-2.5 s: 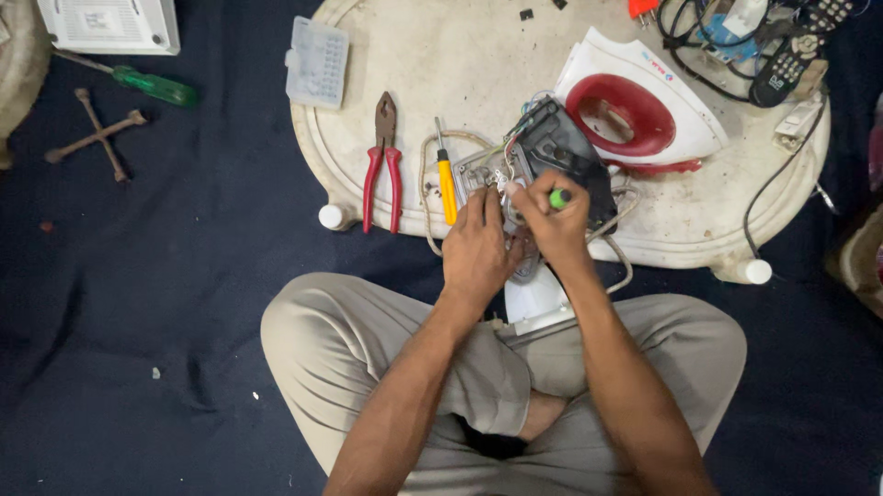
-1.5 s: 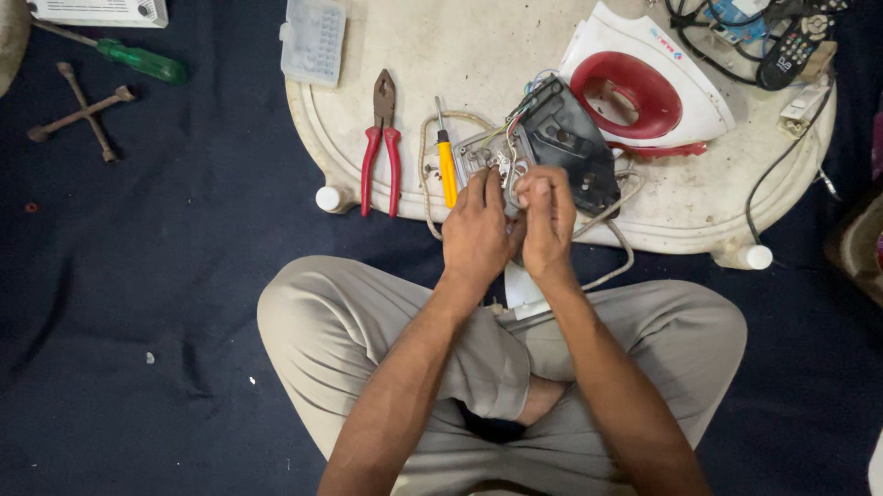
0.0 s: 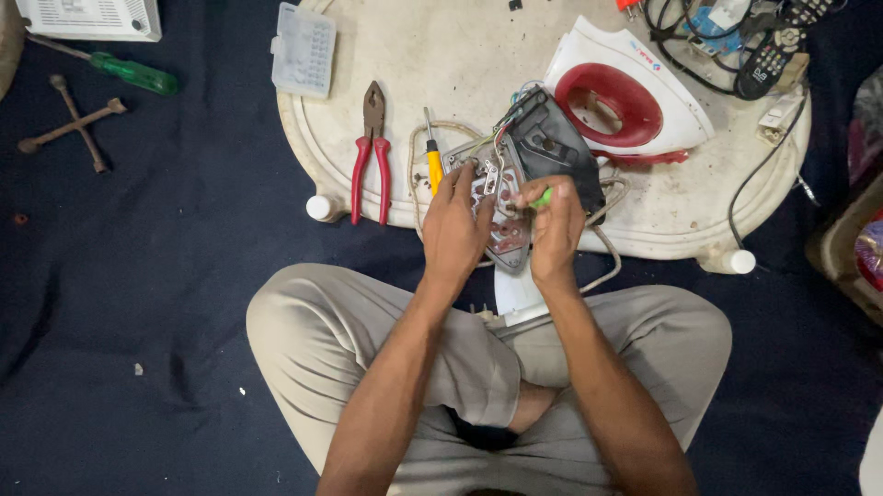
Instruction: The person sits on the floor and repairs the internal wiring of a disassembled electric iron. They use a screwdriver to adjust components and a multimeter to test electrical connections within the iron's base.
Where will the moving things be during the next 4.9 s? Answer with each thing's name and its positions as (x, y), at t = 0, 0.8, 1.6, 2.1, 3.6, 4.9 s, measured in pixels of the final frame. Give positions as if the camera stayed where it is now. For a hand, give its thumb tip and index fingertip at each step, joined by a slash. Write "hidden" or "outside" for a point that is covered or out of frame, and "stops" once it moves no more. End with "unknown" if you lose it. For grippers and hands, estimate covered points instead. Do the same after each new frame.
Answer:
small screwdriver with light green handle and dark cap: (538, 200) (531, 193) (516, 196) hidden (523, 203) (522, 204)
left hand: (492, 198)/(470, 161) (500, 219)/(478, 164) (504, 216)/(506, 188) (510, 215)/(513, 201) (529, 213)/(535, 186) (535, 214)/(545, 173)
right hand: (565, 185)/(536, 195) (548, 175)/(531, 206) (537, 180)/(512, 188) (523, 203)/(514, 199) (514, 216)/(524, 199) (516, 208)/(528, 196)

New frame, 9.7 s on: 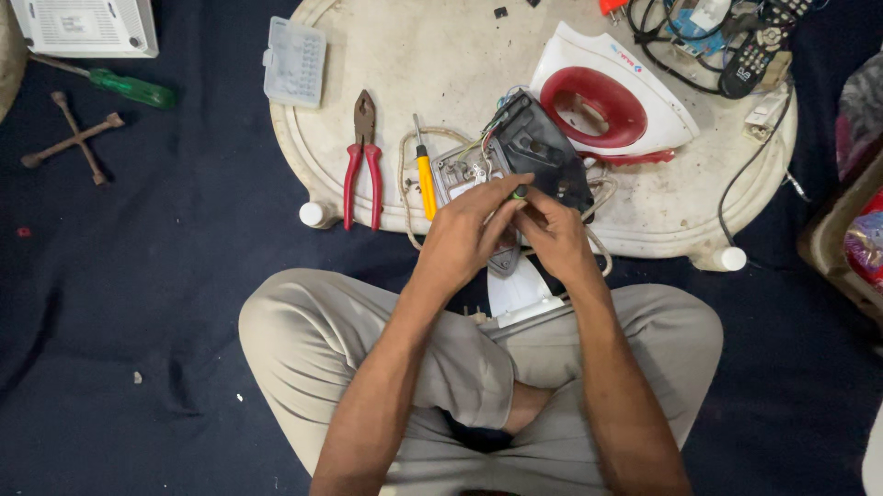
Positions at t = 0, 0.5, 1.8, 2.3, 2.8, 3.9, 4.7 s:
right hand: (514, 211)/(515, 182) (514, 215)/(518, 186) (518, 214)/(521, 208) (516, 217)/(519, 207) (518, 220)/(518, 206) (524, 216)/(516, 193) (516, 221)/(512, 200)

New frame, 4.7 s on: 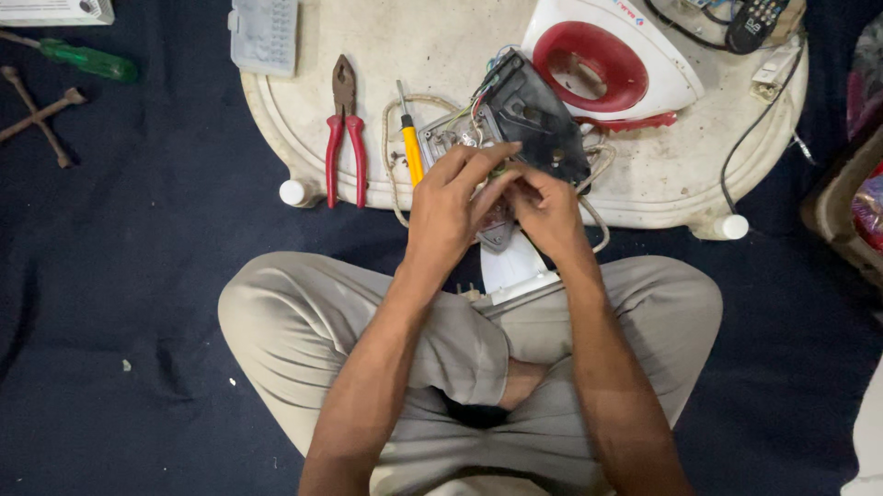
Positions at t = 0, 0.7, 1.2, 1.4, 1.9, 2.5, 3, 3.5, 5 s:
right hand: (508, 187)/(503, 166) (513, 183)/(512, 154) (511, 181)/(520, 163) (510, 181)/(519, 168) (510, 183)/(518, 161) stops

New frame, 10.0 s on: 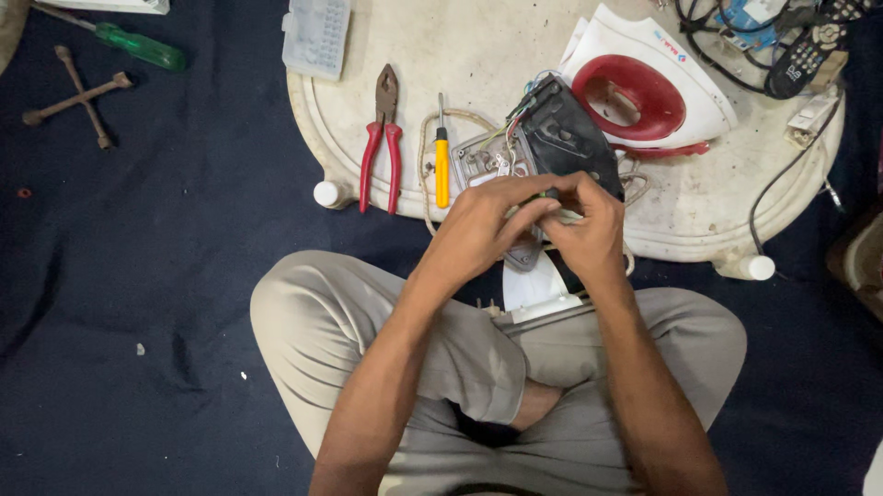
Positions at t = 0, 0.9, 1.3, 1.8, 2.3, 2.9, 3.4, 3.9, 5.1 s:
left hand: (552, 207)/(556, 177) (486, 187)/(490, 176) (505, 196)/(488, 171) (513, 197)/(481, 159) (542, 200)/(539, 152) (558, 200)/(567, 171) (557, 203)/(566, 177) (550, 204)/(564, 170) (554, 204)/(565, 165)
right hand: (541, 203)/(554, 189) (538, 195)/(552, 184) (540, 197)/(560, 175) (535, 195)/(542, 183) (543, 196)/(559, 190) (534, 226)/(548, 201) (525, 232)/(544, 200) (537, 207)/(543, 193) (547, 199)/(562, 184)

